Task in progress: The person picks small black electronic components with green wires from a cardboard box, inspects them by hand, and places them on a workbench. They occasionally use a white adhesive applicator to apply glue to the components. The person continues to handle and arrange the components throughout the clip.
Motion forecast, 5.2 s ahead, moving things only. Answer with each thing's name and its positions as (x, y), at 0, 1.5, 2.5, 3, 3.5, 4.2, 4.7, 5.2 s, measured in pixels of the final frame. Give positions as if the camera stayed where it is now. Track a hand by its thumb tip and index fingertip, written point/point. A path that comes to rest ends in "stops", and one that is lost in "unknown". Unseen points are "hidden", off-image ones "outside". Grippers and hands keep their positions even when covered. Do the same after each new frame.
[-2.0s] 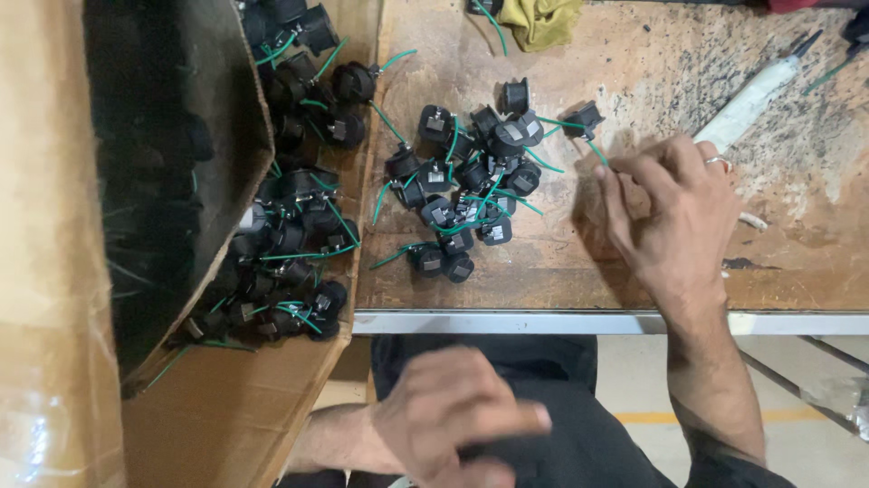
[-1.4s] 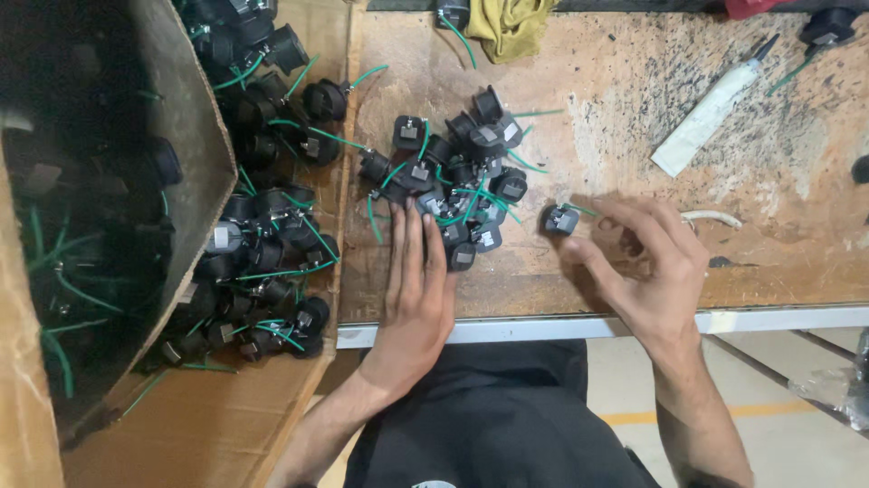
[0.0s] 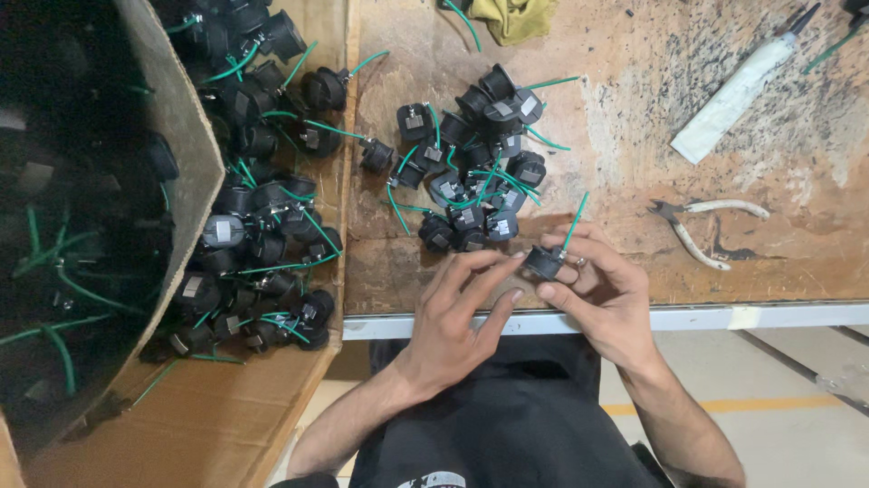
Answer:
black component with green wire: (543, 263) hidden (572, 292) (565, 297) (565, 298) (559, 299) (554, 300) (567, 300)
black component with green wire: (501, 225) (501, 225) (513, 286) (517, 287) (516, 282) (512, 285) (511, 292) (536, 292)
left hand: (513, 294)/(516, 255) (485, 298)/(483, 289) (514, 302)/(501, 265) (517, 302)/(505, 268) (501, 297)/(509, 269) (516, 311)/(506, 257) (506, 307)/(503, 262) (481, 293)/(469, 254)
right hand: (545, 291)/(553, 243) (514, 267)/(530, 237) (536, 295)/(536, 265) (534, 302)/(530, 273) (520, 305)/(528, 269) (533, 289)/(508, 279) (524, 309)/(514, 276) (543, 316)/(534, 276)

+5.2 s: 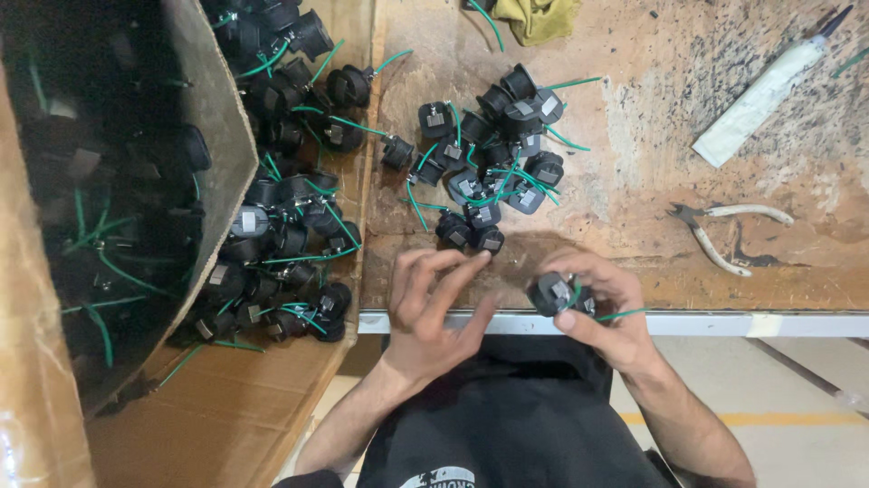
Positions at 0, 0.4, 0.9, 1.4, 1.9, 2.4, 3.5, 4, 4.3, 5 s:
black component with green wire: (581, 301) (606, 291) (593, 300) (589, 303) (586, 302) hidden hidden hidden hidden hidden
black component with green wire: (550, 293) (555, 276) (567, 286) (580, 286) (582, 285) hidden hidden hidden hidden hidden
black component with green wire: (487, 240) (492, 246) (531, 300) (547, 293) (547, 287) (545, 288) (543, 281) hidden hidden hidden
left hand: (494, 291)/(484, 252) (491, 268)/(481, 239) (526, 311)/(514, 290) (526, 312)/(522, 271) (525, 308)/(528, 267) (526, 308)/(527, 270) (532, 314)/(519, 257) (739, 366)/(758, 234) (732, 368)/(736, 243) (749, 373)/(745, 245)
right hand: (556, 317)/(548, 276) (550, 291)/(576, 261) (549, 303)/(541, 278) (529, 311)/(553, 273) (528, 303)/(555, 264) (543, 300)/(533, 265) (553, 299)/(544, 266) (566, 299)/(568, 278) (567, 294)/(567, 273) (564, 283)/(562, 258)

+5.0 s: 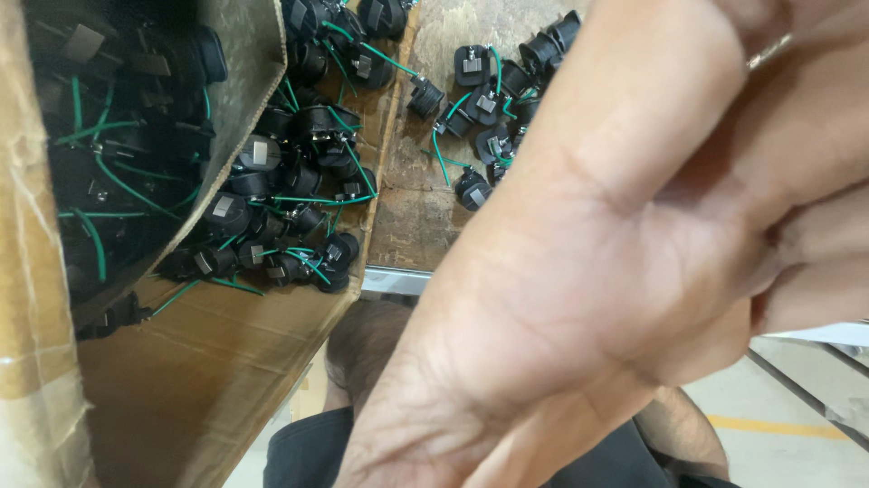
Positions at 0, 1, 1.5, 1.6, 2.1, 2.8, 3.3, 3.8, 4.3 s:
black component with green wire: hidden (558, 251) (558, 252) (558, 252) (547, 260) (568, 250) (571, 253) (584, 269) (586, 267)
black component with green wire: (472, 190) (472, 190) (472, 190) (472, 190) (472, 190) (473, 192) (510, 251) (548, 243) (560, 252)
left hand: (792, 357)/(822, 214) (249, 304)/(151, 127) (304, 286)/(206, 127) (314, 291)/(212, 126) (485, 266)/(473, 242) (469, 219)/(465, 183) (507, 274)/(488, 237) (527, 271)/(535, 245) (527, 273)/(542, 238)
right hand: (572, 263)/(573, 239) (559, 266)/(554, 232) (557, 268)/(554, 232) (554, 269)/(554, 232) (527, 274)/(552, 237) (590, 265)/(552, 235) (594, 268)/(554, 239) (578, 291)/(576, 256) (544, 278)/(565, 245)

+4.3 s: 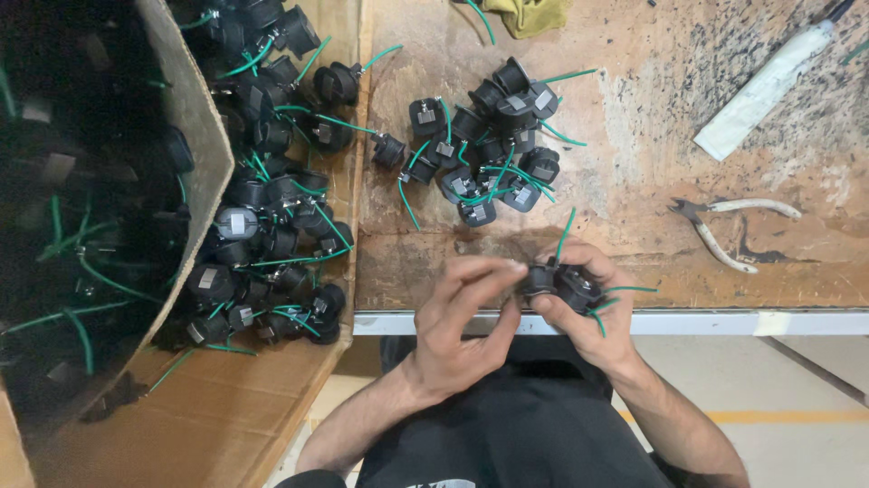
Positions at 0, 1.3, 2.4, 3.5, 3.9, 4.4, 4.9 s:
black component with green wire: (539, 281) (561, 278) hidden hidden hidden hidden hidden
black component with green wire: (477, 209) (503, 256) (530, 282) (582, 282) (570, 275) hidden hidden
black component with green wire: (459, 183) (484, 232) (506, 240) (513, 247) (500, 252) (523, 283) (541, 289)
left hand: (515, 301)/(521, 268) (501, 273)/(476, 240) (533, 304)/(520, 255) (513, 287)/(511, 237) (487, 275)/(500, 226) (536, 303)/(515, 251) (518, 284)/(520, 253)
right hand: (536, 301)/(553, 266) (525, 291)/(551, 263) (534, 302)/(545, 269) (600, 297)/(572, 258) (630, 321)/(586, 298) (536, 304)/(550, 273) (544, 314)/(536, 277)

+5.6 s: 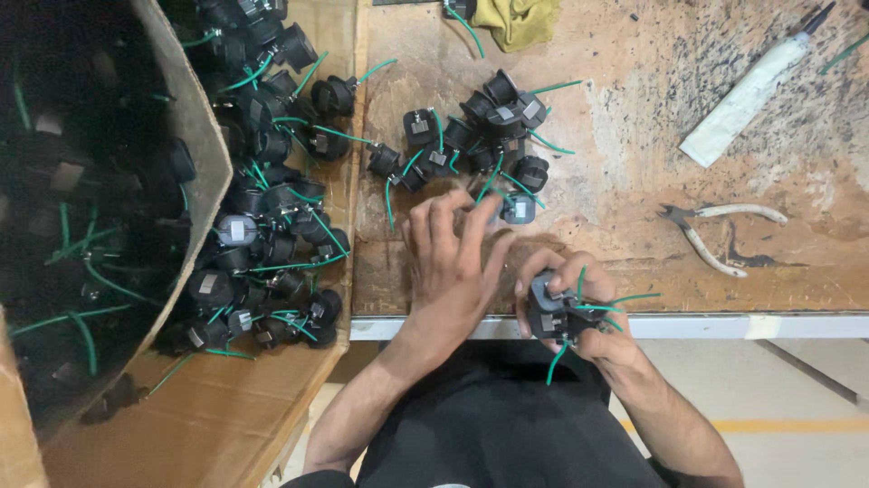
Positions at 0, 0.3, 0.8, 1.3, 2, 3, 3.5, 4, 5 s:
black component with green wire: (549, 290) (574, 270) (601, 253) (572, 256) (591, 255) (596, 250) (596, 246) (590, 242) (604, 240)
black component with green wire: (517, 209) (523, 212) (515, 251) (522, 266) (563, 260) (567, 250) (568, 245) (561, 239) (576, 237)
black component with green wire: (485, 192) (485, 192) (485, 192) (485, 192) (493, 199) (517, 241) (521, 258) (532, 274) (548, 283)
black component with green wire: (530, 172) (530, 172) (530, 172) (530, 172) (530, 172) (530, 172) (530, 172) (530, 172) (510, 235)
left hand: (508, 240)/(496, 195) (514, 233)/(512, 190) (520, 270)/(500, 228) (546, 289)/(520, 238) (490, 235)/(482, 186) (507, 245)/(506, 210) (530, 270)/(516, 235) (554, 298)/(537, 243) (508, 253)/(496, 231)
right hand: (586, 338)/(555, 280) (659, 258)/(580, 256) (639, 242)/(576, 230) (611, 249)/(543, 234) (628, 246)/(570, 236) (633, 241)/(575, 223) (636, 237)/(577, 219) (626, 233)/(572, 214) (639, 231)/(589, 209)

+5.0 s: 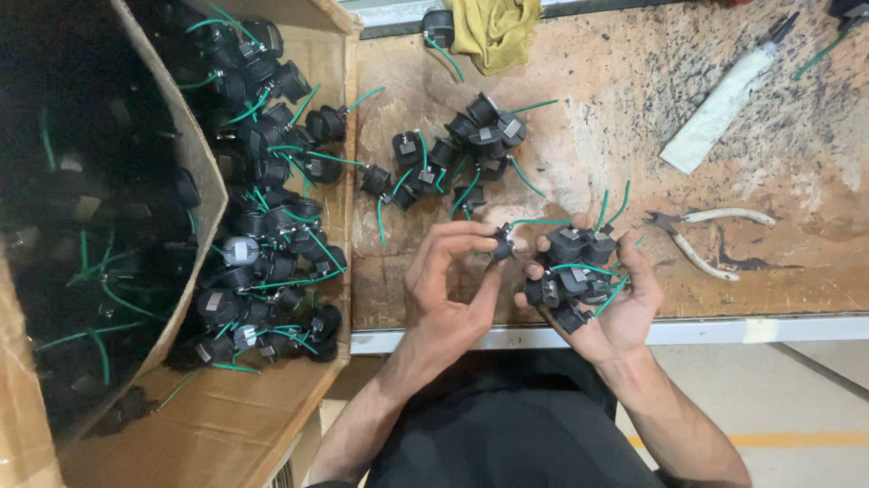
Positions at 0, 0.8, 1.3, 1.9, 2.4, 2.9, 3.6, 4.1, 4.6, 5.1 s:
black component with green wire: (500, 245) (508, 275) (532, 250) (531, 243) stops
black component with green wire: (470, 198) (470, 198) (470, 198) (470, 198) (470, 198) (471, 231) (493, 272) (502, 286) (549, 287) (548, 287)
black component with green wire: (425, 180) (425, 180) (425, 180) (425, 180) (425, 180) (425, 180) (425, 180) (425, 180) (425, 180) (466, 223)
left hand: (501, 263)/(487, 242) (527, 294)/(501, 243) (585, 366)/(534, 351) unknown
right hand: (632, 238)/(581, 218) (624, 240)/(569, 222) (620, 230)/(563, 205) (625, 222)/(565, 196) (626, 228)/(567, 202) stops

